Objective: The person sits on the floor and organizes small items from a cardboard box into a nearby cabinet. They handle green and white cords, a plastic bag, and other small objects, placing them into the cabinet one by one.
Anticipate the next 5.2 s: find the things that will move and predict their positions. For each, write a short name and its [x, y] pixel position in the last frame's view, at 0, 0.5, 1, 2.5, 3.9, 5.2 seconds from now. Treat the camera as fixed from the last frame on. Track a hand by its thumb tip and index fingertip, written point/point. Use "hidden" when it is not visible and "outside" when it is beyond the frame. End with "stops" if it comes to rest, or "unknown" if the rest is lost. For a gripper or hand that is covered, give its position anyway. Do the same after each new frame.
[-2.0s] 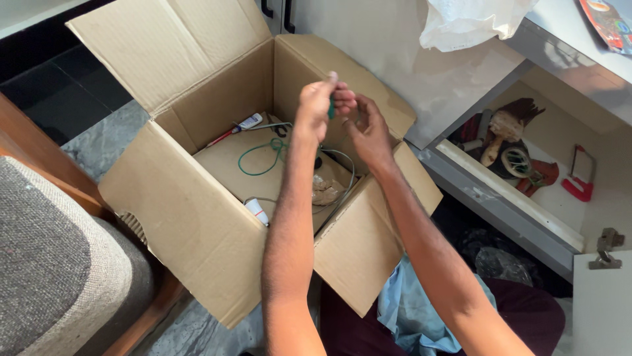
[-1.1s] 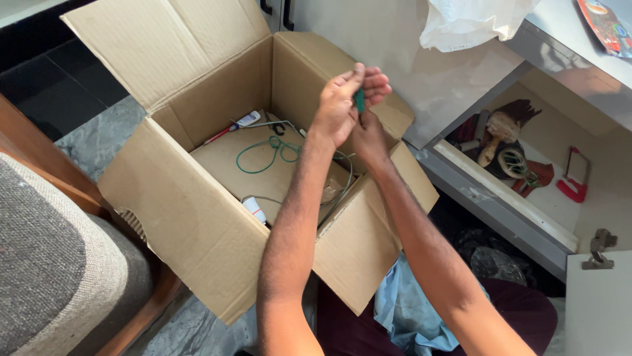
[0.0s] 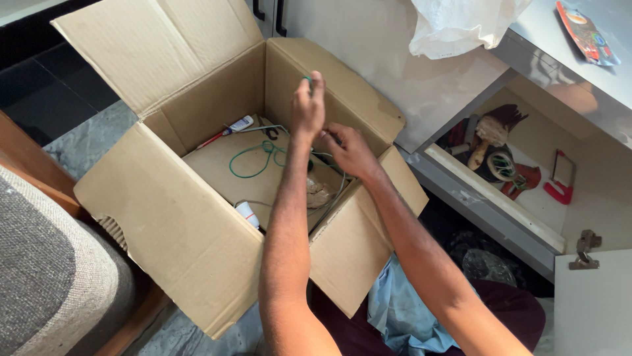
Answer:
green cord: [310, 85] [343, 128] [349, 123] [345, 107] [331, 125] [335, 103]
left hand: [316, 75]/[319, 85] [340, 90]/[329, 118] [342, 93]/[339, 131] [317, 69]/[360, 93] [318, 79]/[333, 95] [292, 65]/[354, 92]
right hand: [325, 136]/[322, 133] [336, 126]/[336, 125] [341, 120]/[342, 118] [351, 119]/[347, 126] [333, 129]/[329, 133] [337, 120]/[332, 125]

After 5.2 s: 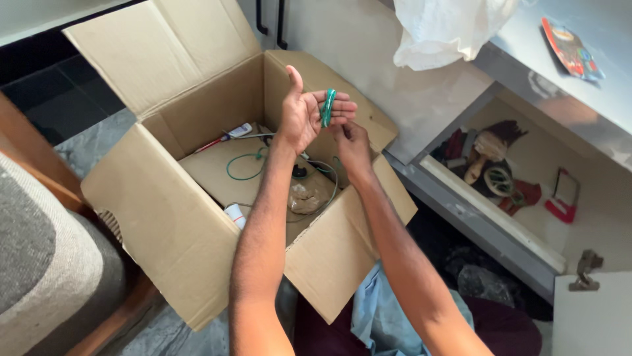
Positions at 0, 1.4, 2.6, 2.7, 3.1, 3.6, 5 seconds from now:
green cord: [328, 108] [328, 115] [339, 110] [339, 107] [321, 95] [308, 95] [336, 96]
left hand: [284, 70]/[346, 97] [317, 83]/[322, 125] [311, 69]/[358, 103] [307, 70]/[358, 98] [288, 67]/[332, 76] [289, 68]/[320, 81] [308, 65]/[331, 100]
right hand: [331, 124]/[327, 129] [337, 120]/[330, 126] [348, 119]/[341, 117] [342, 121]/[337, 124] [323, 125]/[321, 136] [316, 130]/[316, 142] [336, 106]/[335, 112]

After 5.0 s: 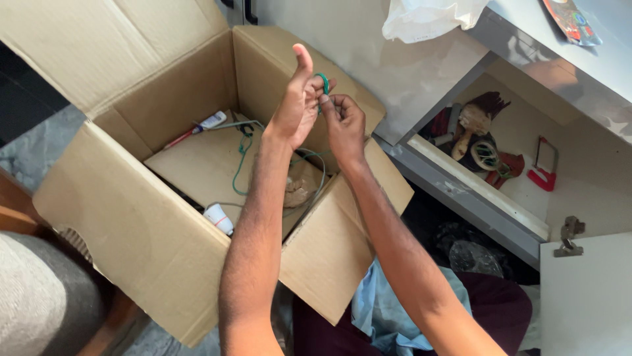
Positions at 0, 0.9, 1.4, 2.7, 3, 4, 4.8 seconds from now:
green cord: [324, 86] [319, 82] [322, 88] [280, 76] [304, 84] [322, 119] [304, 88]
left hand: [292, 52]/[318, 91] [328, 84]/[322, 97] [332, 93]/[327, 97] [276, 55]/[285, 56] [309, 87]/[310, 89] [334, 105]/[335, 122] [301, 71]/[309, 72]
right hand: [324, 97]/[323, 103] [320, 104]/[319, 106] [323, 105]/[325, 110] [297, 128]/[294, 131] [315, 114]/[314, 120] [336, 96]/[332, 105] [308, 114]/[310, 123]

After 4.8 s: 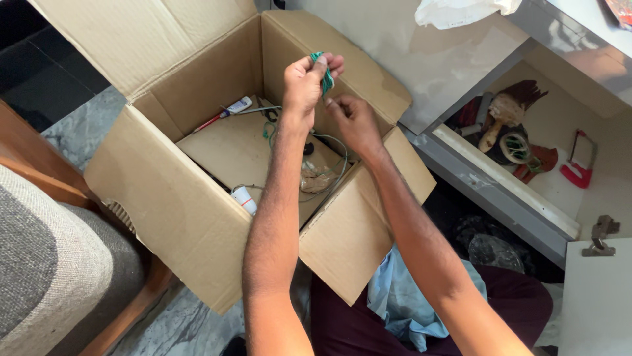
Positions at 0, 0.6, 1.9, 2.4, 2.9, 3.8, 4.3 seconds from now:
green cord: [325, 76] [329, 67] [343, 79] [326, 72] [316, 71] [333, 112] [335, 98]
left hand: [323, 58]/[331, 59] [330, 72]/[332, 76] [343, 60]/[353, 74] [321, 53]/[333, 60] [320, 73]/[323, 84] [346, 89]/[341, 111] [340, 70]/[345, 91]
right hand: [328, 103]/[329, 112] [334, 103]/[328, 105] [351, 89]/[346, 97] [324, 104]/[321, 109] [327, 103]/[323, 108] [352, 82]/[346, 94] [349, 90]/[343, 95]

